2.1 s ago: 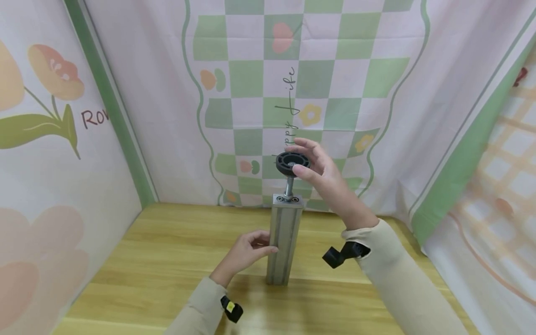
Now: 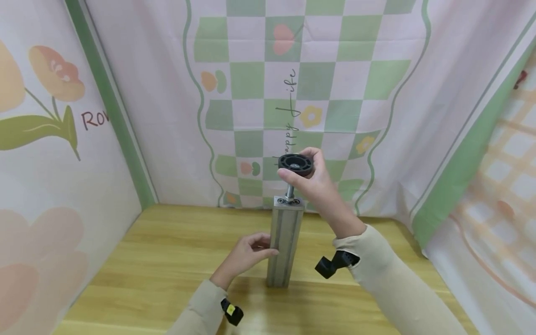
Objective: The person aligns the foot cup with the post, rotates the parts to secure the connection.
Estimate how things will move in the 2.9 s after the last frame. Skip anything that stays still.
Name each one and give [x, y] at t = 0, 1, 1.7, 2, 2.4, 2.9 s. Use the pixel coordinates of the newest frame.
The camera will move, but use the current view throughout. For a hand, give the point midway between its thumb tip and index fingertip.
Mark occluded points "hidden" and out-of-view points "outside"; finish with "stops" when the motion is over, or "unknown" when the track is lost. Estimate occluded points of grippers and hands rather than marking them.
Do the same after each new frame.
right hand: [302, 162] [303, 160] [306, 162] [305, 162] [305, 162] [312, 149]

